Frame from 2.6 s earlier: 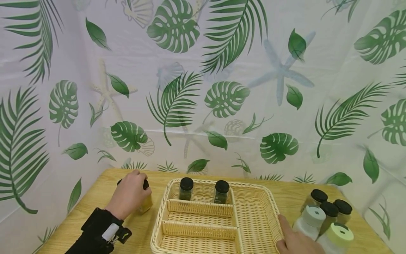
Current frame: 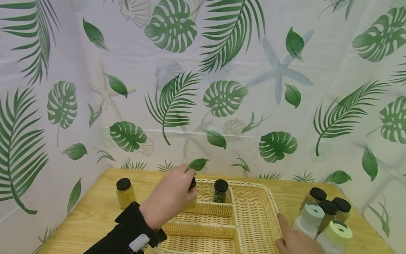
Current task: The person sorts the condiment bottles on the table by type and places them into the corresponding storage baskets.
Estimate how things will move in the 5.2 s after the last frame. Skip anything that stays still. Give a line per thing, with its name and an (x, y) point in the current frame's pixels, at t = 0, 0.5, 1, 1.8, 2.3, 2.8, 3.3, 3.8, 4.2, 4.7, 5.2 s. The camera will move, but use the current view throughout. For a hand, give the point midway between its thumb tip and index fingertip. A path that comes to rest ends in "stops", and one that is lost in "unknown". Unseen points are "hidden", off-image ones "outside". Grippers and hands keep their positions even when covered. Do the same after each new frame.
yellow spice jar with black lid: (190, 192) (205, 200) (211, 210) (215, 214) (214, 214) (215, 214) (214, 210) stops
left hand: (202, 179) (213, 187) (221, 192) (223, 200) (224, 200) (227, 200) (222, 187) (207, 180) (187, 174) (172, 174) (152, 174)

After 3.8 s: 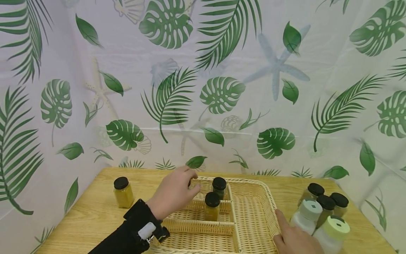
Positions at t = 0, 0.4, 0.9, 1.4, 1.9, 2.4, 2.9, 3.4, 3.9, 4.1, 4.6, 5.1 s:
yellow spice jar with black lid: (124, 193) (124, 193) (124, 193) (125, 194) (127, 194) (127, 195) (127, 194) (129, 193) (136, 190) (139, 190) (145, 187) (155, 187)
left hand: (205, 178) (185, 172) (170, 172) (150, 173) (142, 178) (140, 178) (141, 178) (143, 177) (148, 173) (150, 173) (158, 171) (167, 171)

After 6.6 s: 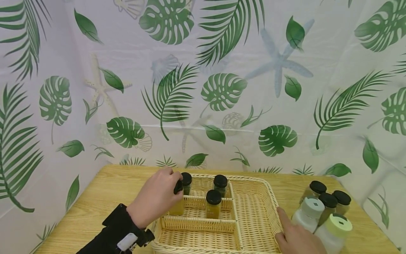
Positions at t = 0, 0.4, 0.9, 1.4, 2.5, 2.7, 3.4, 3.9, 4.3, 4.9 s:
left hand: (189, 182) (193, 186) (193, 190) (193, 192) (181, 177) (173, 179) (173, 194) stops

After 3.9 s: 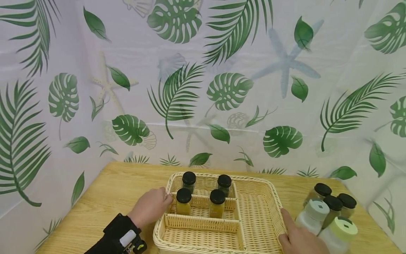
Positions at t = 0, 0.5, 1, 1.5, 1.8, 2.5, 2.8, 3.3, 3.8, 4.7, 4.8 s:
beige spice jar with black lid: (318, 195) (318, 195) (318, 195) (318, 195) (318, 195) (318, 195) (318, 195) (314, 193) (314, 193) (315, 182) (312, 182)
right hand: (281, 214) (281, 213) (286, 206) (312, 188) (319, 184) (317, 182) (314, 182) (315, 183) (316, 182) (315, 169) (312, 168)

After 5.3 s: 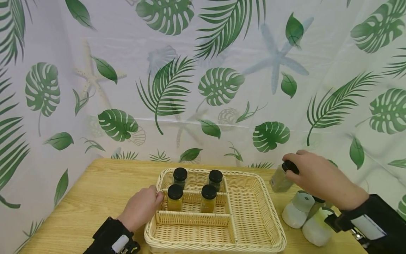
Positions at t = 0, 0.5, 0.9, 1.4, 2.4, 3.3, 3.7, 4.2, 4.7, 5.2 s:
beige spice jar with black lid: (284, 177) (260, 190) (241, 201) (222, 210) (190, 225) (171, 225) stops
right hand: (283, 164) (261, 175) (243, 185) (225, 194) (196, 208) (181, 209) (179, 207) (179, 205) (200, 194) (230, 186)

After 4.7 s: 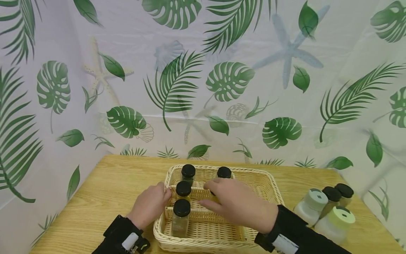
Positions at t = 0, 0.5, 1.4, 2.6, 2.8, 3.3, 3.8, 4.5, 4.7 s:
dark brown spice jar with black lid: (330, 200) (330, 200) (330, 200) (330, 200) (330, 200) (327, 199) (328, 199) (327, 187) (328, 183)
right hand: (209, 191) (239, 184) (301, 183) (326, 187) (324, 188) (320, 188) (322, 188) (325, 177) (325, 172)

